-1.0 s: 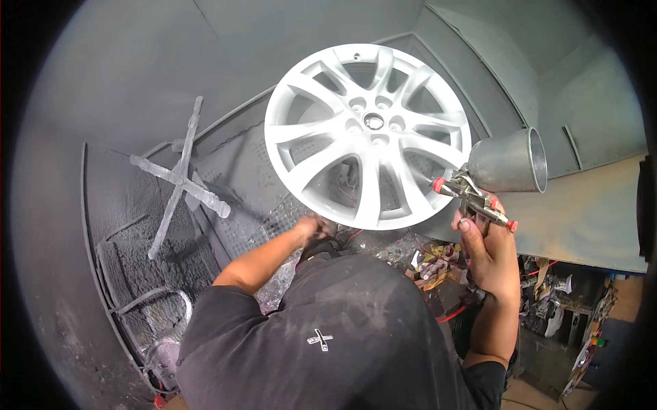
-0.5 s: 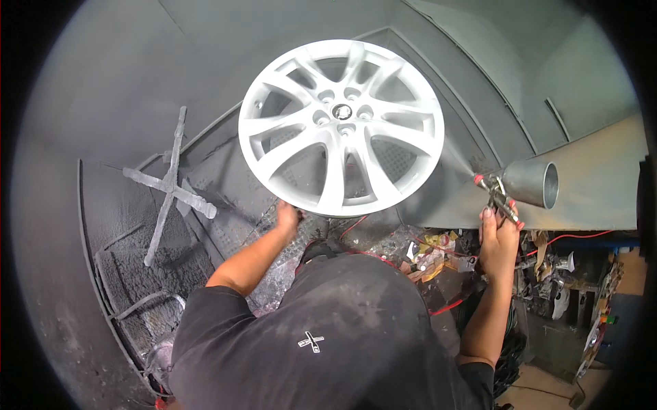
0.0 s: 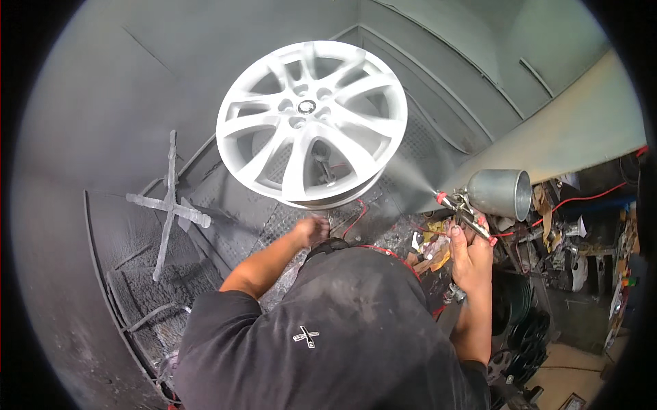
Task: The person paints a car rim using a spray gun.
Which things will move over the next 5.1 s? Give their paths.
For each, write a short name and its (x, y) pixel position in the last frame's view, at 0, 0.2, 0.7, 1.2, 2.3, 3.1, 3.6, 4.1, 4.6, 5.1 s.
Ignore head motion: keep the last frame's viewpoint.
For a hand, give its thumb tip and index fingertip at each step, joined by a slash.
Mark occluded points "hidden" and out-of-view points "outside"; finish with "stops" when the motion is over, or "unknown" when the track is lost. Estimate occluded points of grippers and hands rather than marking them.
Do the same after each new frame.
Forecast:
metal spray gun with paint cup and red hose: (474, 205) (479, 212) (479, 210) (490, 226) (368, 204) (390, 76) (458, 216) (423, 240) (380, 243) (320, 140)
left hand: (319, 218)/(323, 218) (263, 194)/(270, 194) (349, 214)/(355, 217) (268, 194)/(278, 195) (318, 209)/(320, 207) (332, 201)/(340, 203) (337, 227)/(341, 228) (334, 292)/(332, 286) (327, 337)/(316, 334) (345, 371)/(343, 372)
right hand: (455, 229)/(458, 215) (460, 234)/(462, 222) (461, 232)/(465, 217) (473, 242)/(478, 230) (363, 235)/(365, 217) (372, 97)/(381, 79) (436, 227)/(435, 229) (414, 260)/(415, 248) (384, 268)/(372, 256) (318, 175)/(330, 167)

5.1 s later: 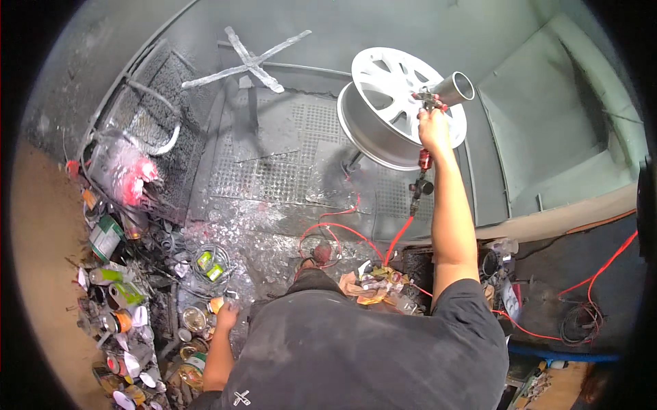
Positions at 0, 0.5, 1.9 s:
metal spray gun with paint cup and red hose: (437, 98) (445, 96) (467, 155)
left hand: (239, 307)/(234, 308) (226, 341)/(227, 342) (216, 271)/(216, 270)
right hand: (421, 110)/(424, 116) (430, 109)/(436, 114) (451, 166)/(452, 164)

